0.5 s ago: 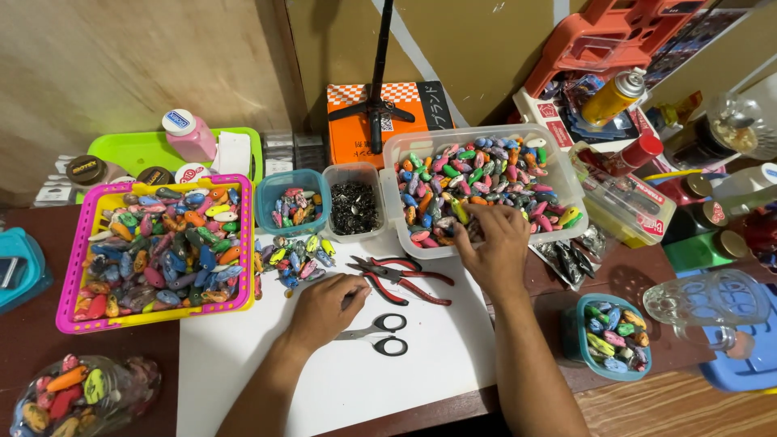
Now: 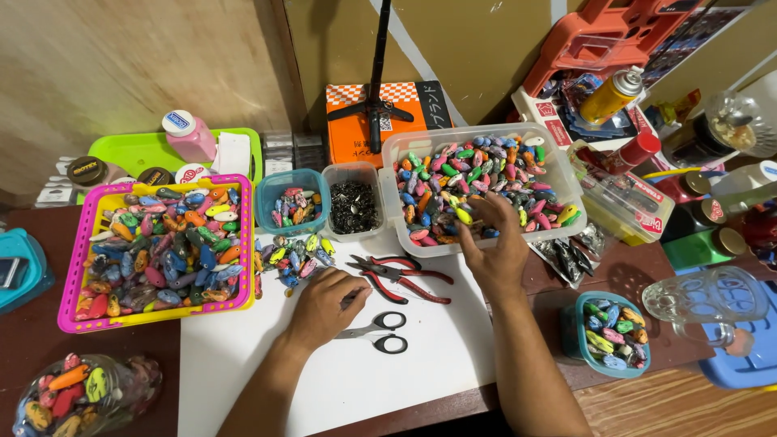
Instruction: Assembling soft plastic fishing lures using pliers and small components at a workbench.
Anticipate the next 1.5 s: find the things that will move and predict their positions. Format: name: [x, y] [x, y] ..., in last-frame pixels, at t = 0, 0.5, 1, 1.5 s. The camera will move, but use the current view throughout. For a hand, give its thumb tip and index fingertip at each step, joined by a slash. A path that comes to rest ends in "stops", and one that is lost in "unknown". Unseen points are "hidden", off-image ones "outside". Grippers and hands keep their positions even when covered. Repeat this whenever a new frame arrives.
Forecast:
right hand: [458, 223]/[488, 191] [460, 221]/[486, 199] [461, 220]/[463, 212] [465, 220]/[463, 215]

